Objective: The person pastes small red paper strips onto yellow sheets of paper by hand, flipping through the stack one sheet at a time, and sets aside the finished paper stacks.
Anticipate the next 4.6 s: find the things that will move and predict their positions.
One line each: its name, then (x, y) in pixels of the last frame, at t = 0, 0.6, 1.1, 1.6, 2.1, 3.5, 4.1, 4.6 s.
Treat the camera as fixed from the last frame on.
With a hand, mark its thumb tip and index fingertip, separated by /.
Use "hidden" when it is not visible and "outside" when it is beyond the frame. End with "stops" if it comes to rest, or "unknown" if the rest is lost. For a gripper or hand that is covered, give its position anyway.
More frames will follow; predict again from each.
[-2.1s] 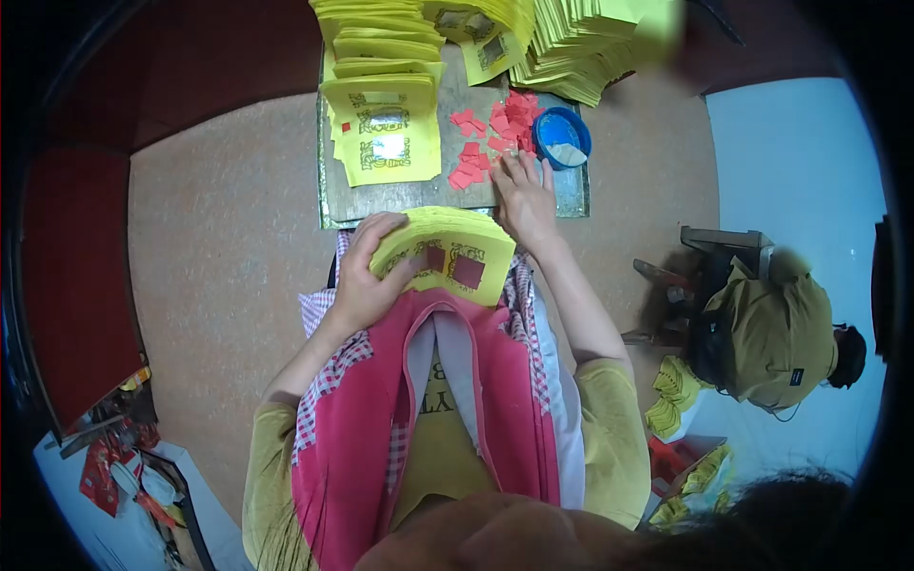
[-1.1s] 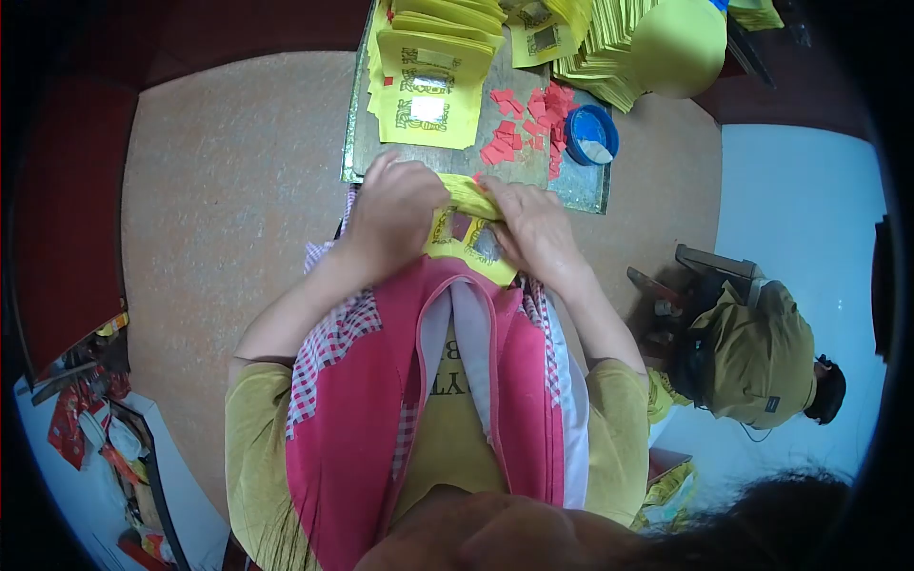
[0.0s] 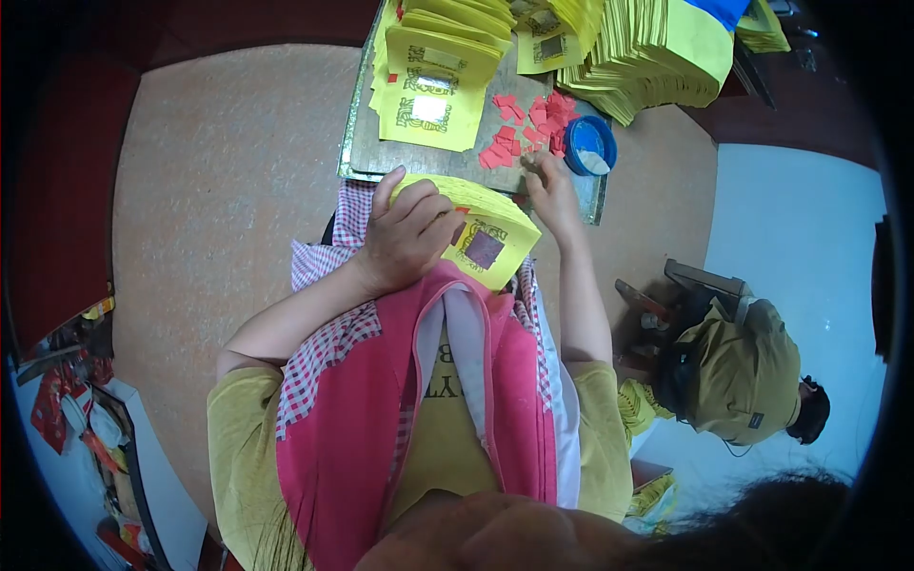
small red paper strip: hidden hidden hidden hidden hidden hidden (533, 160) (454, 201)
right hand: (529, 176)/(528, 154) (526, 179)/(528, 162) (463, 214)/(469, 199) (527, 167)/(526, 146) (493, 195)/(498, 191) (474, 203)/(474, 176) (530, 167)/(535, 160) (472, 195)/(471, 175)

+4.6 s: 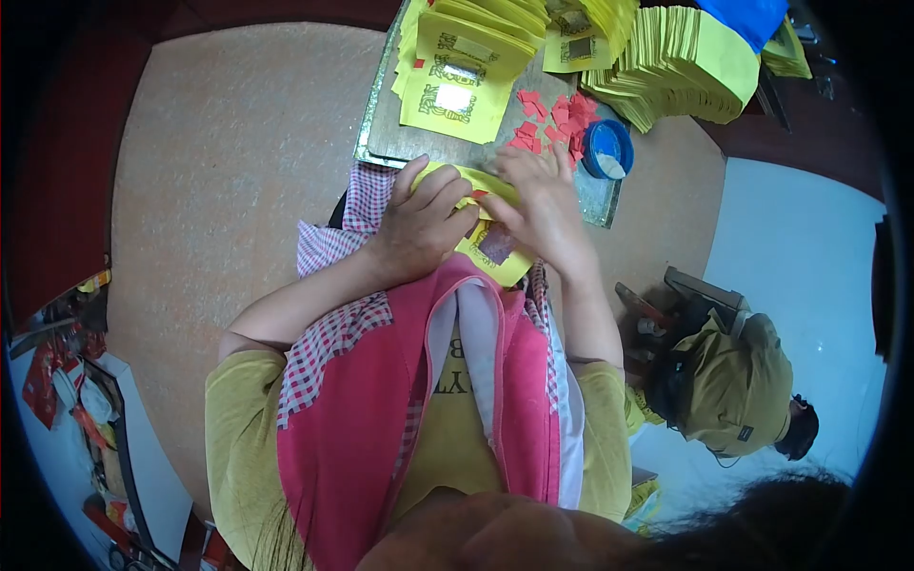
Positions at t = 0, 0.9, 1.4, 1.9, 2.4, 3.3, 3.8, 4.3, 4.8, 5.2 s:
small red paper strip: hidden hidden hidden (511, 177) (472, 200) hidden hidden hidden hidden hidden
right hand: (497, 190)/(497, 169) (503, 199)/(509, 197) (543, 168)/(546, 140) (521, 182)/(526, 175) (525, 185)/(529, 153) (490, 200)/(491, 184) (540, 183)/(532, 156) (536, 171)/(547, 165) (539, 173)/(561, 161) (502, 204)/(506, 198)

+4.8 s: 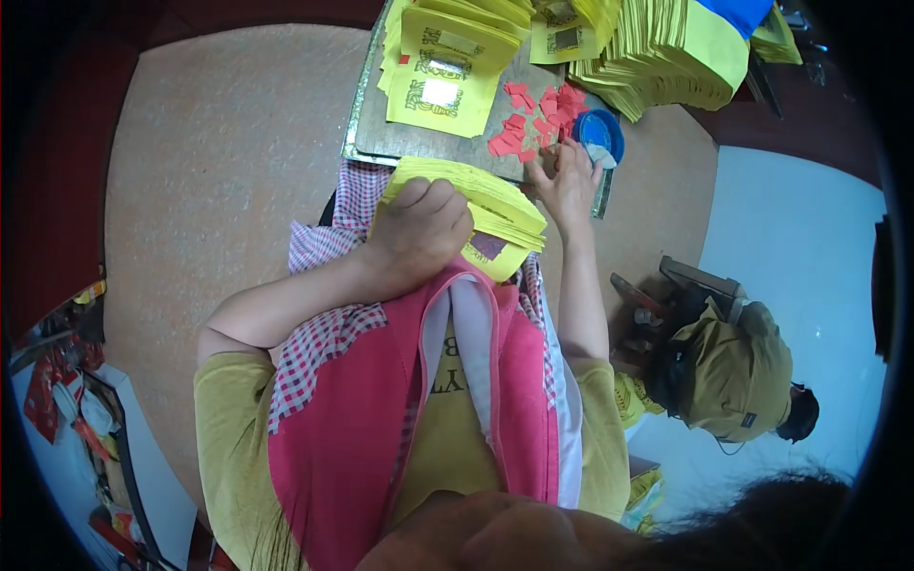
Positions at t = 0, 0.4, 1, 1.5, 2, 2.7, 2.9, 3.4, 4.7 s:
right hand: (531, 166)/(554, 153) (494, 197)/(498, 191) (531, 177)/(531, 153) (523, 189)/(529, 167) (484, 197)/(485, 177) (532, 167)/(533, 165) (484, 197)/(492, 191) (532, 157)/(531, 138) (481, 191)/(486, 174)

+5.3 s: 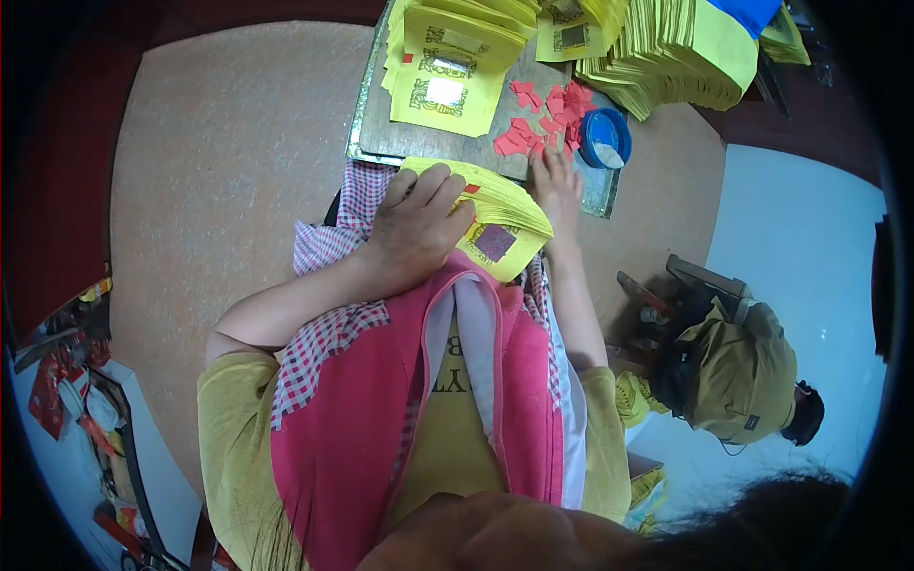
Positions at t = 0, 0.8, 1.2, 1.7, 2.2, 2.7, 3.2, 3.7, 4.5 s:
thick stack of yellow printed sheets: (480, 216) (481, 217) (481, 215) (474, 213) (476, 213) (476, 214) (459, 214) stops
thin bundle of yellow sheets with red strips: hidden hidden hidden hidden hidden hidden (406, 93) (449, 75) (453, 70)
small red paper strip: hidden hidden (557, 165) (478, 200) hidden hidden hidden hidden hidden
left hand: (455, 228)/(466, 207) (454, 225)/(465, 207) (453, 233)/(467, 210) (453, 232)/(463, 214) (454, 227)/(462, 210) (453, 228)/(461, 207) (345, 46)/(368, 31) (475, 100)/(477, 92) (459, 91)/(478, 66)
right hand: (533, 181)/(532, 156) (540, 186)/(546, 158) (545, 174)/(550, 169) (488, 203)/(495, 171) (500, 207)/(506, 199) (496, 199)/(505, 165) (549, 171)/(557, 153) (546, 186)/(548, 156) (537, 180)/(555, 146)

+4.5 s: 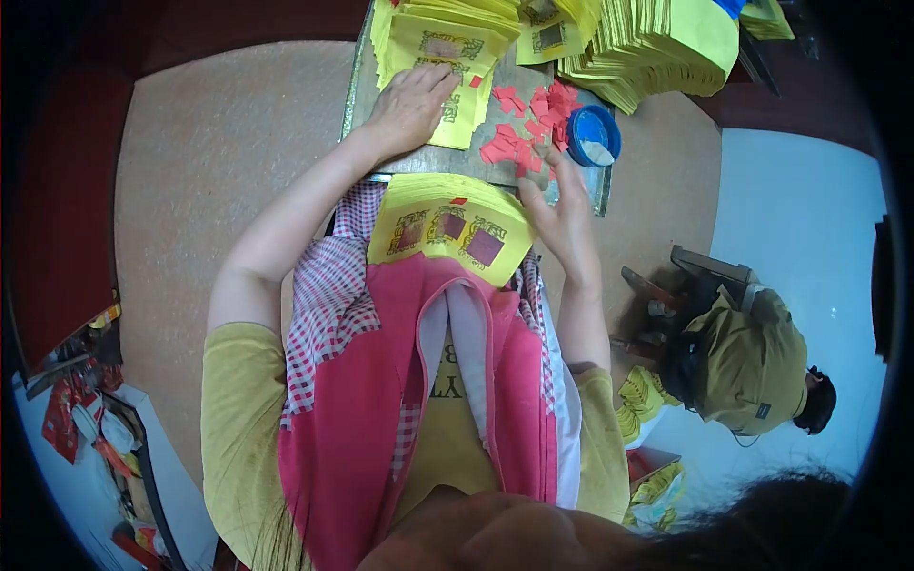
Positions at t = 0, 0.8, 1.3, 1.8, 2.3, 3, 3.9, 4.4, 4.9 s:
thick stack of yellow printed sheets: (451, 224) (464, 226) (465, 225) (464, 228) (473, 225) (468, 223) (473, 224) (463, 227) (472, 224)
left hand: (441, 103)/(457, 76) (450, 228)/(456, 217) (450, 227)/(455, 216) (449, 229)/(451, 220) (447, 228)/(450, 218) (448, 226)/(449, 218) (447, 229)/(452, 218) (446, 228)/(449, 221) (443, 235)/(448, 223)
right hand: (523, 187)/(538, 150) (497, 220)/(482, 182) (501, 225)/(482, 188) (466, 211)/(470, 199) (542, 188)/(544, 167) (491, 205)/(498, 197) (546, 184)/(549, 171) (465, 208)/(466, 198) (514, 193)/(516, 183)

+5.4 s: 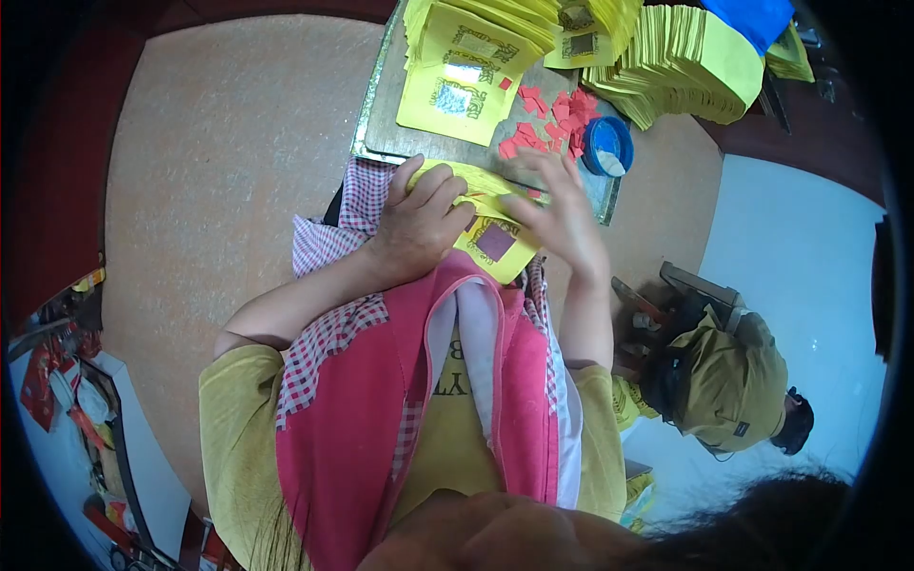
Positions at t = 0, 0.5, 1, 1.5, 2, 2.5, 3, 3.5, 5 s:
right hand: (511, 195)/(515, 168) (551, 188)/(556, 164) (550, 176)/(556, 159) (546, 183)/(553, 169) (501, 203)/(505, 175) (561, 198)/(570, 171) (559, 183)/(564, 173) (480, 194)/(488, 172) (549, 193)/(555, 163)

